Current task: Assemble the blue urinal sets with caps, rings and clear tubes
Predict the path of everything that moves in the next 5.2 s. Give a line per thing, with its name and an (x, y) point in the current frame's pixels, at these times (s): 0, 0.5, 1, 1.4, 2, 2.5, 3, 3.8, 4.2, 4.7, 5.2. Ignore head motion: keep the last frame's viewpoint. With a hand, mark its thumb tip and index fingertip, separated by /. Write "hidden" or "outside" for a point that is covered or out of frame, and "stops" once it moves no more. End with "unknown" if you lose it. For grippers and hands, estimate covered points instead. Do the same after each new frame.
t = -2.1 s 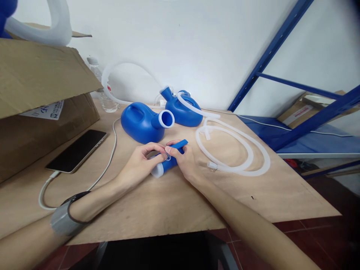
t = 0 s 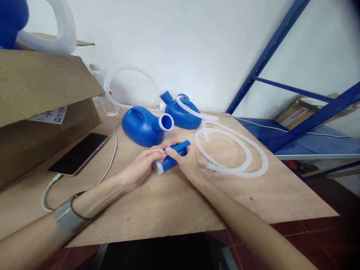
small blue urinal cup with handle and cap: (171, 158) (170, 159) (169, 160) (169, 161) (169, 160) (170, 160) (167, 154) (160, 145) (163, 147) (166, 148) (152, 135)
left hand: (168, 154)/(163, 161) (165, 154)/(155, 167) (167, 153)/(166, 161) (167, 156)/(166, 160) (169, 157)/(170, 160) (171, 156)/(168, 161) (162, 144)/(159, 146) (161, 145)/(153, 140) (167, 155)/(156, 141) (165, 157)/(149, 138) (149, 141)/(141, 131)
right hand: (167, 147)/(172, 145) (167, 148)/(171, 146) (166, 148)/(170, 147) (166, 148)/(170, 147) (167, 149)/(170, 147) (167, 148)/(169, 146) (177, 137)/(172, 141) (180, 136)/(179, 136) (196, 137)/(194, 130) (202, 158)/(195, 155) (183, 147)/(179, 145)

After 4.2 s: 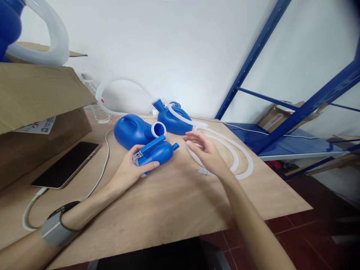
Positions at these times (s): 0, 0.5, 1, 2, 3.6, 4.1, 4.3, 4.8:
small blue urinal cup with handle and cap: (156, 154) (159, 155) (145, 143) (149, 156) (147, 151) (145, 153) (145, 154) (147, 160)
left hand: (161, 162)/(150, 148) (158, 164)/(142, 146) (143, 149)/(135, 139) (144, 161)/(143, 146) (145, 147)/(135, 145) unknown
right hand: (187, 144)/(185, 137) (194, 163)/(187, 161) (175, 153)/(172, 152) (186, 153)/(188, 161) (173, 159)/(180, 156) stops

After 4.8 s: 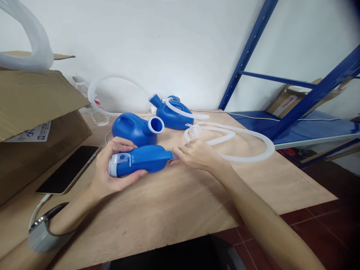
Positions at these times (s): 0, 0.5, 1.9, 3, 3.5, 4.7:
small blue urinal cup with handle and cap: (142, 160) (143, 151) (140, 148) (137, 159) (146, 169) (140, 149)
clear tube with end cap: (231, 142) (227, 145) (226, 148) (226, 149) (225, 149) (222, 149)
left hand: (146, 169)/(131, 152) (142, 152)/(130, 146) (135, 143)/(127, 145) (136, 159)/(122, 152) (138, 186)/(136, 161) (126, 144)/(126, 146)
right hand: (170, 158)/(180, 154) (167, 156)/(177, 149) (175, 151)/(170, 143) (165, 165)/(175, 155) (169, 162)/(171, 161) (179, 139)/(176, 141)

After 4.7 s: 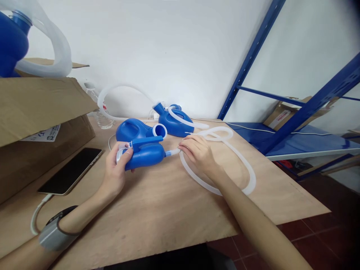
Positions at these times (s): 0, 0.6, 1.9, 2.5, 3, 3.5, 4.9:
small blue urinal cup with handle and cap: (144, 153) (146, 156) (156, 169) (156, 170) (156, 172) (153, 164) (155, 167)
left hand: (132, 148)/(131, 150) (136, 149)/(134, 151) (146, 164)/(147, 160) (147, 166)/(147, 161) (147, 167)/(147, 161) (142, 159)/(142, 156) (143, 164)/(144, 159)
right hand: (181, 146)/(178, 148) (175, 157)/(171, 154) (174, 161)/(177, 169) (175, 170)/(171, 170) (179, 172)/(177, 170) (176, 163)/(176, 159) (173, 164)/(173, 160)

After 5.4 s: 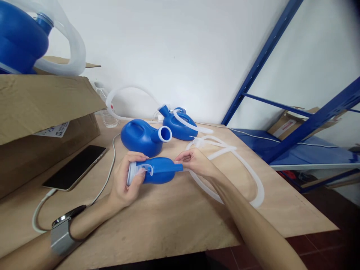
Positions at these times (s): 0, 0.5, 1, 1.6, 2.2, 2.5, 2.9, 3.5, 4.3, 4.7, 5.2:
small blue urinal cup with handle and cap: (156, 170) (161, 186) (159, 166) (163, 166) (171, 177) (175, 177) stops
clear tube with end cap: (228, 169) (225, 169) (227, 168) (228, 168) (225, 166) (221, 169) (229, 174) (222, 170) (226, 170) (223, 170) (220, 168)
large blue urinal jug: (142, 137) (142, 137) (142, 137) (142, 137) (142, 137) (142, 137) (142, 137) (142, 137) (140, 142) (139, 152) (137, 154)
left hand: (143, 169)/(145, 162) (150, 195)/(152, 182) (144, 162)/(146, 157) (153, 162)/(152, 159) (156, 183)/(170, 171) (152, 181)/(171, 169) (156, 181)/(174, 170) (155, 185)/(175, 169) (145, 131)/(144, 121) (155, 140)/(154, 129) (156, 142)/(151, 135)
right hand: (170, 168)/(173, 165) (170, 169)/(172, 169) (176, 157)/(169, 157) (176, 172)/(175, 163) (207, 146)/(202, 138) (193, 146)/(195, 142) (171, 138)/(174, 121) (149, 143)/(155, 127) (166, 145)/(165, 128) (165, 145)/(169, 126) (160, 137)/(172, 129)

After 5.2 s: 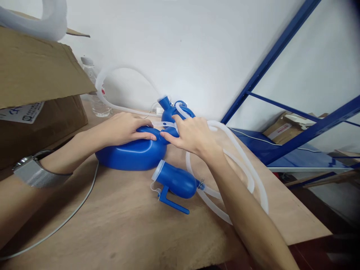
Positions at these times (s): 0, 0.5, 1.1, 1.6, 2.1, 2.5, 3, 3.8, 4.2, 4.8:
clear tube with end cap: (228, 171) (228, 171) (226, 171) (226, 171) (226, 171) (224, 171) (224, 171) (226, 173) (230, 171) (251, 228)
large blue urinal jug: (132, 150) (127, 157) (129, 158) (128, 159) (128, 158) (128, 158) (127, 159) (130, 159) (130, 159) (130, 162)
left hand: (156, 137)/(150, 128) (160, 129)/(159, 127) (162, 135)/(158, 135) (161, 134)/(157, 133) (160, 133)/(157, 134) (160, 134)/(157, 136) (159, 134)/(156, 136) (164, 136)/(158, 134) (167, 142)/(158, 134) (167, 141)/(159, 135)
right hand: (161, 132)/(174, 123) (161, 129)/(173, 128) (166, 120)/(172, 128) (159, 127)/(171, 127) (162, 125)/(170, 128) (163, 125)/(168, 129) (163, 126)/(168, 129) (175, 123)/(171, 123) (175, 119)/(175, 128) (182, 120)/(180, 114)

